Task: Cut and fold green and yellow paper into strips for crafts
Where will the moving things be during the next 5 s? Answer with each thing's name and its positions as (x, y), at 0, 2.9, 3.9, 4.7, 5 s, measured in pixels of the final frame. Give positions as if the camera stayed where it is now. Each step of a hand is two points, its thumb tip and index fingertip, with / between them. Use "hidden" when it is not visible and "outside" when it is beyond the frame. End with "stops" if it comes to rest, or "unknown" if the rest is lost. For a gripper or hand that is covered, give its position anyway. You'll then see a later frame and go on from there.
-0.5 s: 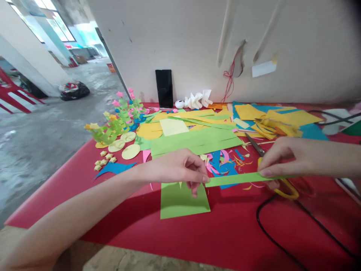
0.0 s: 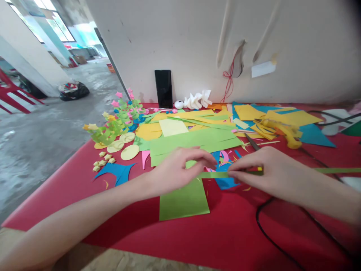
long green paper strip: (248, 172) (250, 178) (241, 160) (224, 179) (224, 158)
left hand: (203, 165)/(219, 171) (206, 175)/(212, 179) (207, 172)/(209, 177) (213, 179)/(216, 185) (197, 157)/(198, 166)

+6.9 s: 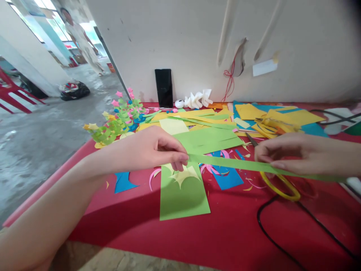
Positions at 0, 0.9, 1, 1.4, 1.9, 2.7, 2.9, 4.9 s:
long green paper strip: (243, 165) (234, 179) (233, 176) (226, 148) (225, 137) (217, 171) (215, 181) (225, 181)
left hand: (186, 157)/(183, 170) (212, 182)/(208, 195) (213, 179)/(208, 193) (196, 157)/(195, 170) (183, 145)/(180, 159) (209, 168)/(210, 162) (217, 185)/(216, 186) (209, 176)/(218, 168)
right hand: (265, 159)/(275, 171) (223, 179)/(224, 182) (224, 175)/(225, 178) (245, 145)/(248, 147) (268, 129)/(277, 130) (226, 170)/(218, 174) (227, 183)/(224, 195) (229, 188)/(248, 200)

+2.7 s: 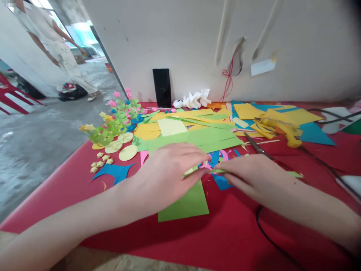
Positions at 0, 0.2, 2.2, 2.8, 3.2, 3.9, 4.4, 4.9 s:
long green paper strip: (215, 172) (213, 181) (223, 182) (234, 151) (221, 147) (218, 161) (218, 166) (232, 157)
left hand: (207, 169)/(208, 162) (216, 186)/(215, 187) (207, 177)/(216, 169) (215, 166)/(215, 163) (212, 159)/(210, 157) (212, 170)/(210, 175) (218, 177)/(196, 182) (213, 188)/(190, 185)
right hand: (225, 170)/(217, 175) (225, 183)/(222, 196) (227, 189)/(246, 201) (285, 98)/(276, 113) (235, 145)/(230, 138) (212, 166)/(213, 167) (247, 127)/(250, 134) (281, 106)/(281, 112)

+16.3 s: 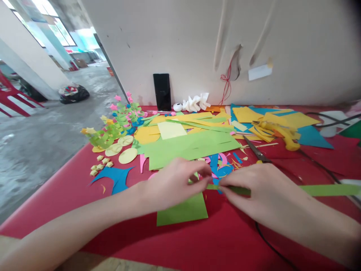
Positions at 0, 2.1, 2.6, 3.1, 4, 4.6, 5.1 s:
long green paper strip: (240, 190) (235, 163) (225, 163) (226, 173) (227, 169) (227, 162) (231, 158)
left hand: (207, 177)/(213, 178) (186, 149)/(186, 151) (204, 172)/(203, 177) (205, 178)/(205, 189) (202, 174)/(201, 188) (202, 172)/(201, 181) (205, 177)/(196, 186)

